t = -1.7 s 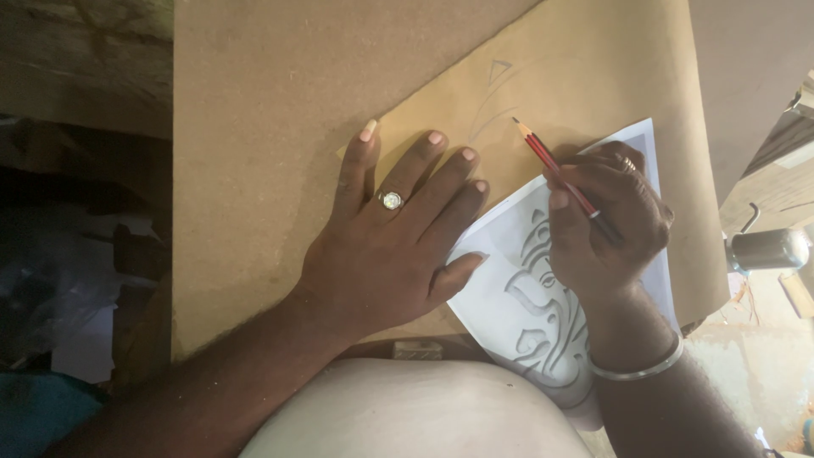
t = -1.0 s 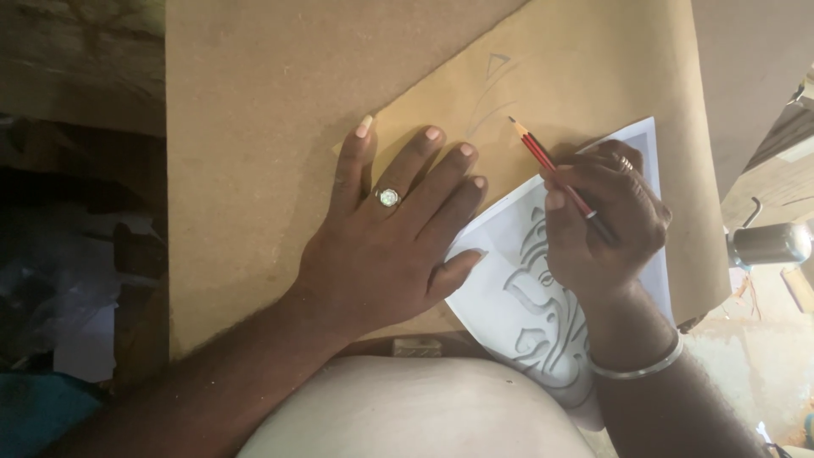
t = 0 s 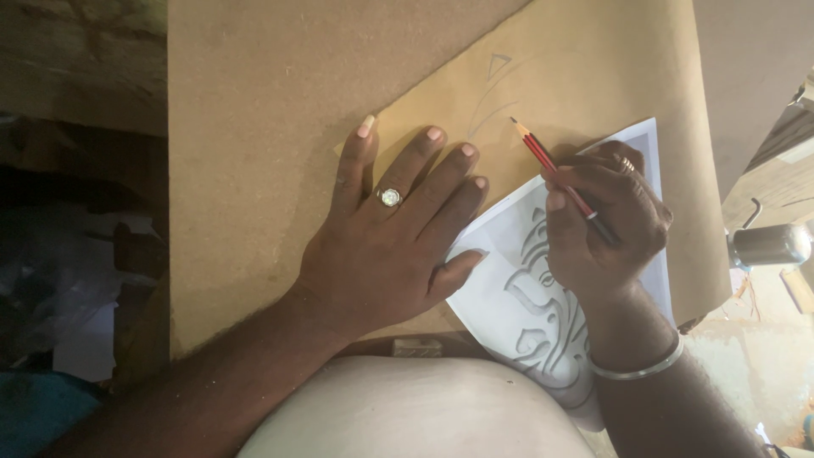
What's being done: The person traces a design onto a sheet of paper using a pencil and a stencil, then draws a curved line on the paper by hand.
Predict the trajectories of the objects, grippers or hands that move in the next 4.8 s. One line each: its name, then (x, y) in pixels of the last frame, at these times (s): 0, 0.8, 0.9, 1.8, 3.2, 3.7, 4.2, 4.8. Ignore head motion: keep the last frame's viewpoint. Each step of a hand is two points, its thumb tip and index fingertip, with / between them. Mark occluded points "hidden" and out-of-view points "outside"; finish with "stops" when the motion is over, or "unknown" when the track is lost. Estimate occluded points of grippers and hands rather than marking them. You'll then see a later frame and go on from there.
red pencil: (562, 178) (562, 179) (562, 179) (563, 179) (588, 401) hidden hidden (618, 177)
right hand: (554, 180)/(562, 167) (552, 176)/(562, 169) (550, 178)/(562, 168) (555, 179)/(565, 168) (591, 449)/(616, 422) unknown

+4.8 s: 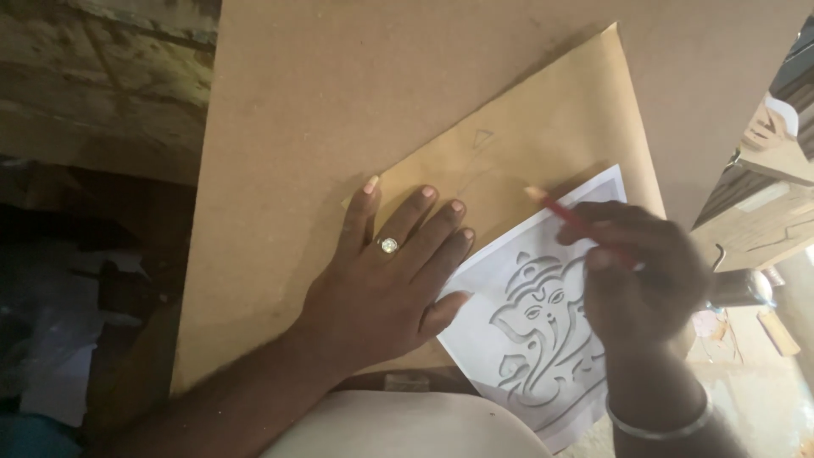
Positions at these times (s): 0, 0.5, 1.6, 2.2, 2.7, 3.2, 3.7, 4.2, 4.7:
red pencil: (581, 225) (528, 227) (527, 234) (530, 236) stops
right hand: (596, 245)/(602, 227) (531, 235)/(535, 222) (523, 234)/(528, 228) (523, 234)/(529, 227) (525, 237)/(529, 230) stops

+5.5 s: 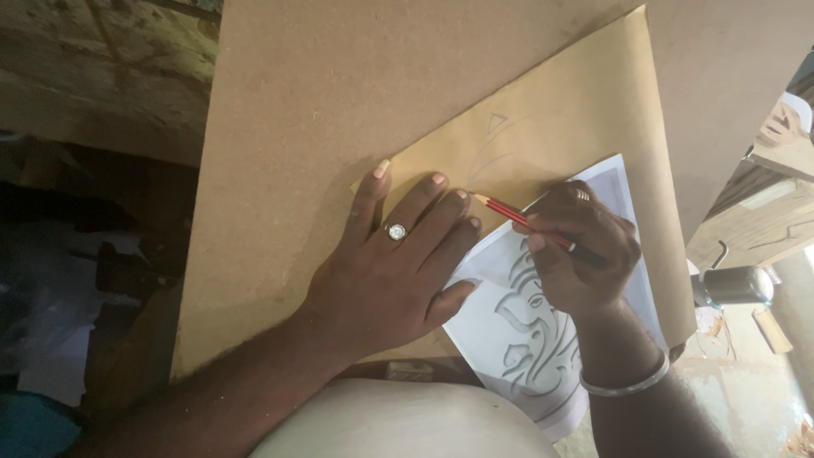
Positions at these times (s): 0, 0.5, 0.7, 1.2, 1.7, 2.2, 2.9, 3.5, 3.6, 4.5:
red pencil: (533, 226) (532, 227) (536, 222) (535, 224) (546, 216) (550, 213) (552, 217) (538, 229) stops
right hand: (531, 228)/(533, 219) (531, 225)/(532, 216) (532, 223)/(534, 217) (535, 223)/(536, 216) (542, 212)/(548, 208) (547, 212)/(553, 203) (550, 214)/(554, 209) (529, 222)/(538, 221) stops

